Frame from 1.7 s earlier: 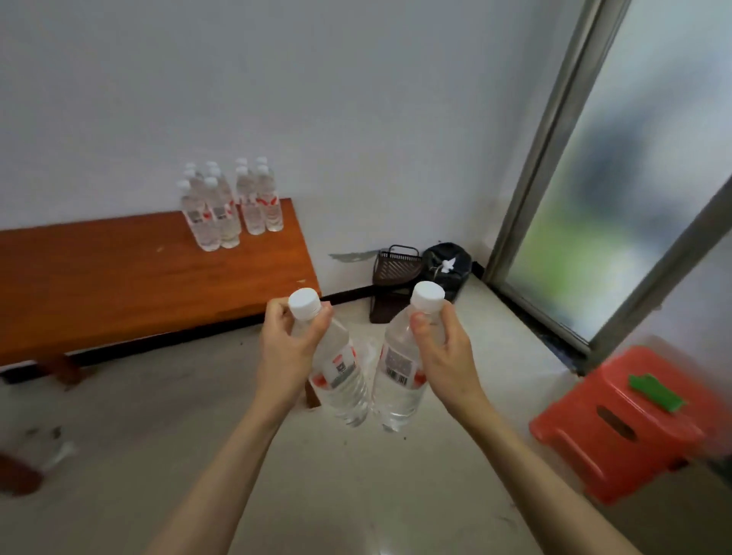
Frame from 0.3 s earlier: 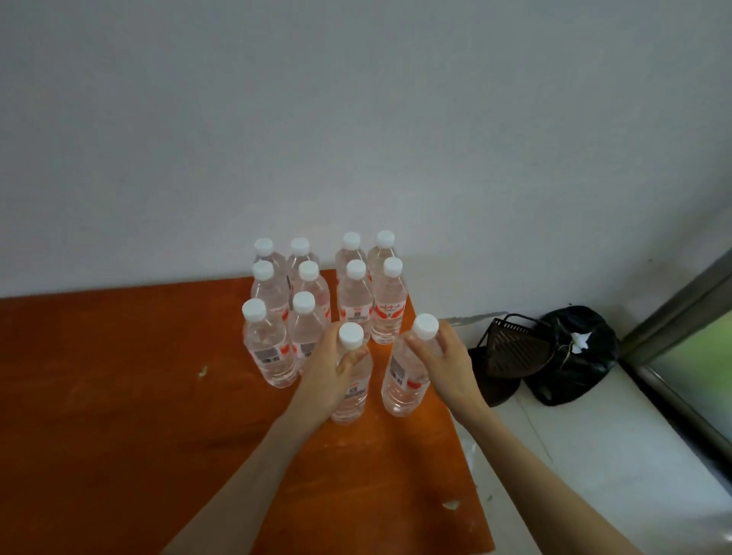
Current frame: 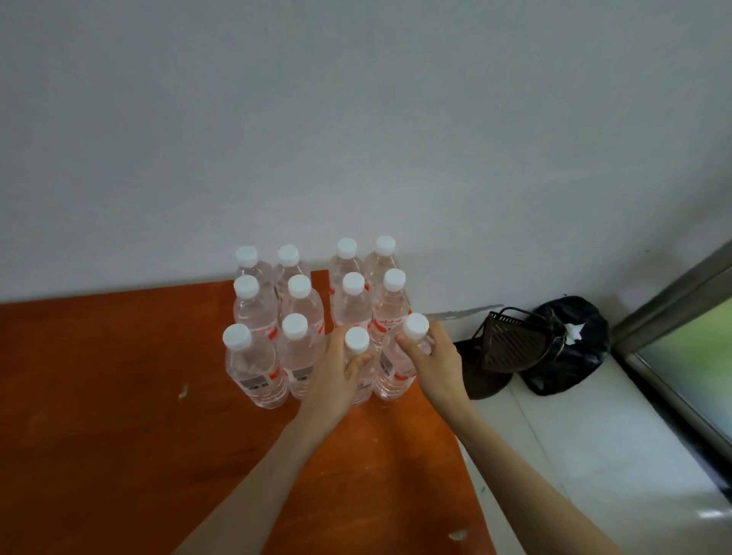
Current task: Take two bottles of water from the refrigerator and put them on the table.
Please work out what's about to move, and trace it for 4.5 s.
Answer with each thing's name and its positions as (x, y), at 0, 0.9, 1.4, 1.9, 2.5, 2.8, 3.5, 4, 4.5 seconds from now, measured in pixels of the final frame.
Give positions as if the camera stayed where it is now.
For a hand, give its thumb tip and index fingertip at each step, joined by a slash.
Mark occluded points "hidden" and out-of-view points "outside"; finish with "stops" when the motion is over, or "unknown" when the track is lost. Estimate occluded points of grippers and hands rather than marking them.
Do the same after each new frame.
clear water bottle with white cap: (357, 367) (367, 357) (407, 403) hidden hidden hidden hidden hidden hidden
clear water bottle with white cap: (400, 359) (406, 351) (455, 428) hidden hidden hidden hidden hidden hidden
left hand: (373, 345)/(362, 321) (377, 336)/(359, 305) (588, 354)/(594, 264) unknown
right hand: (399, 331)/(411, 316) (395, 340)/(406, 310) (595, 389)/(660, 297) unknown

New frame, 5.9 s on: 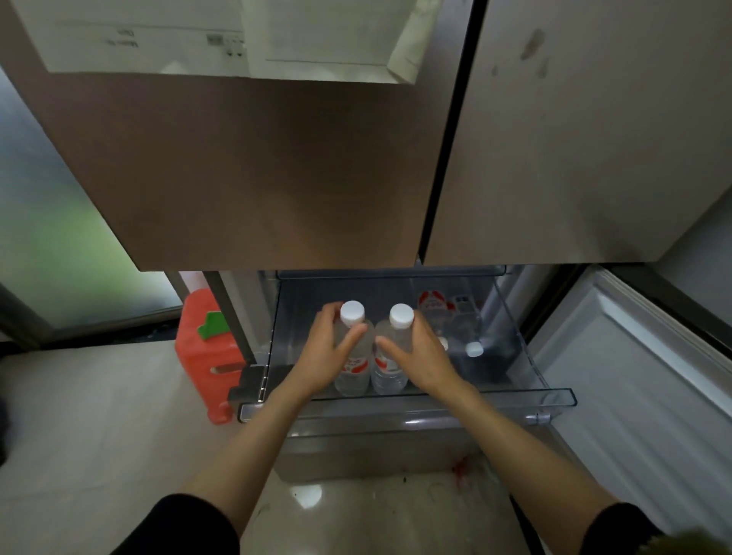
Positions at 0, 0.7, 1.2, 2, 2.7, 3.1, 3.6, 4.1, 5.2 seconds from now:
clear water bottle with white cap: (352, 351) (351, 349) (348, 326) outside hidden hidden hidden hidden hidden
clear water bottle with white cap: (392, 351) (393, 348) (405, 324) outside hidden hidden hidden hidden hidden
left hand: (367, 325)/(351, 304) (366, 354)/(345, 314) (364, 342)/(338, 285) outside unknown
right hand: (375, 337)/(392, 312) (382, 355)/(398, 315) (384, 331)/(414, 279) outside unknown

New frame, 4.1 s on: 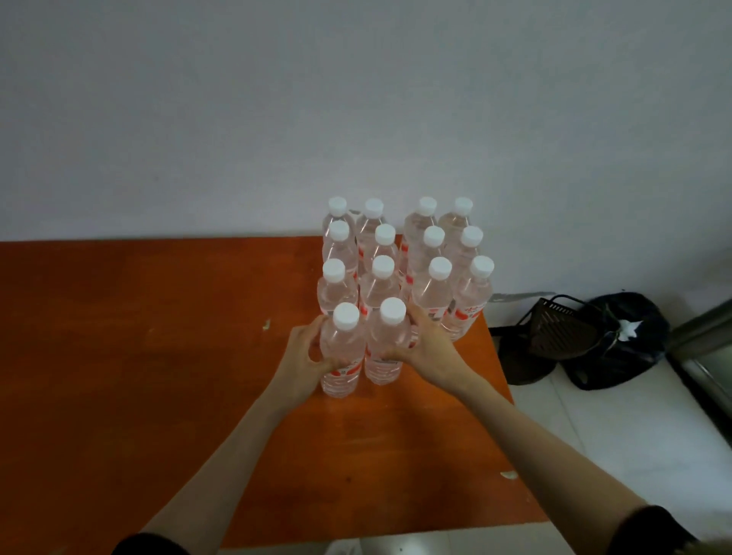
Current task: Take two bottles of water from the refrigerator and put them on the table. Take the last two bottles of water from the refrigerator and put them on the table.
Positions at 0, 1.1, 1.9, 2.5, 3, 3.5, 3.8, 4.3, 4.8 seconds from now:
clear water bottle with white cap: (343, 350) (356, 333) (356, 333) hidden hidden hidden hidden hidden hidden
left hand: (355, 356)/(333, 312) (358, 373)/(336, 342) unknown
right hand: (373, 351)/(390, 300) (386, 367)/(417, 323) unknown

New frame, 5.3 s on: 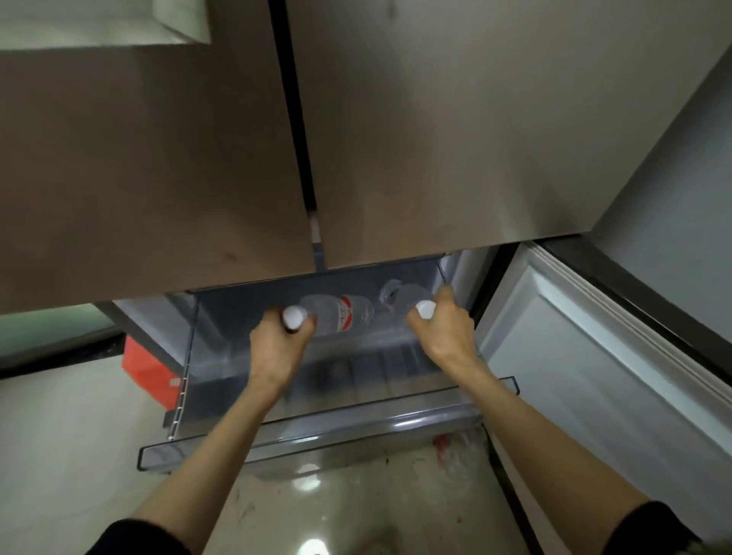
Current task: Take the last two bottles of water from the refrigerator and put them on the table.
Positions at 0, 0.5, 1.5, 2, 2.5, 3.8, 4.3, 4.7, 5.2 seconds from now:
clear water bottle with white cap: (332, 315) (253, 367) (265, 356) (227, 360) (11, 534) hidden hidden hidden hidden
clear water bottle with white cap: (406, 300) (344, 360) (330, 351) (329, 343) (281, 369) hidden hidden hidden hidden
left hand: (311, 314)/(293, 314) (261, 335)/(242, 330) (282, 374)/(271, 332) (258, 373)/(232, 324) (69, 464)/(64, 381) unknown
right hand: (412, 305)/(433, 299) (335, 327)/(357, 315) (307, 368)/(326, 321) (300, 370)/(320, 312) (225, 411)/(254, 310) unknown

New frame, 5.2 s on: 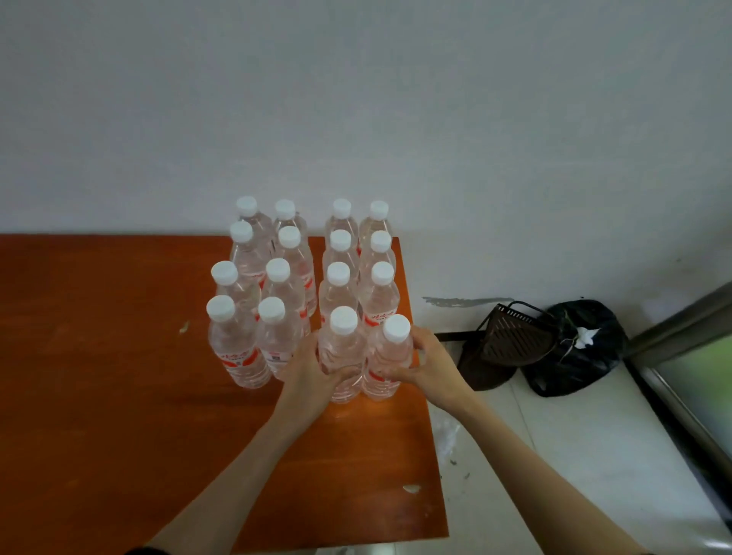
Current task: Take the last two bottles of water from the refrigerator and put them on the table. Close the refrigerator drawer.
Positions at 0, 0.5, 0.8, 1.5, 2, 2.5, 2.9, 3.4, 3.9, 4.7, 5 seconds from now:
clear water bottle with white cap: (343, 354) (338, 340) (336, 349) (374, 467) hidden hidden hidden hidden hidden hidden hidden
clear water bottle with white cap: (388, 357) (379, 345) (375, 342) (367, 342) (367, 342) hidden hidden hidden hidden hidden hidden
left hand: (366, 366)/(338, 322) (358, 353)/(332, 312) (355, 354)/(323, 315) outside/(577, 439) unknown
right hand: (376, 368)/(390, 325) (366, 353)/(386, 313) (366, 350)/(387, 316) outside/(670, 472) unknown

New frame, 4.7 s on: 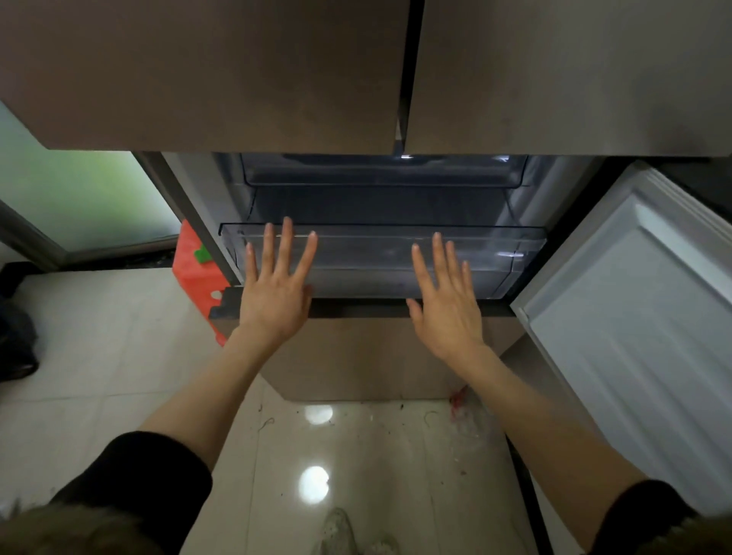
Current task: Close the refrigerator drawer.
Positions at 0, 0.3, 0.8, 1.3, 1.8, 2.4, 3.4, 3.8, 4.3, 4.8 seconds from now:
clear plastic refrigerator drawer: (381, 249) (383, 243) (382, 232) (381, 224) (360, 211) stops
refrigerator compartment door with white lining: (640, 326) (640, 326) (640, 326) (640, 326) (640, 326) (640, 326) (629, 399) (547, 424) (430, 344) (417, 275)
left hand: (311, 286)/(308, 230) (324, 294)/(315, 241) (332, 285)/(314, 248) (332, 273)/(322, 238) (354, 345)/(342, 292) outside unknown
right hand: (409, 296)/(420, 242) (407, 300)/(423, 249) (404, 278)/(417, 231) (398, 262)/(410, 219) (431, 344)/(458, 285) outside unknown

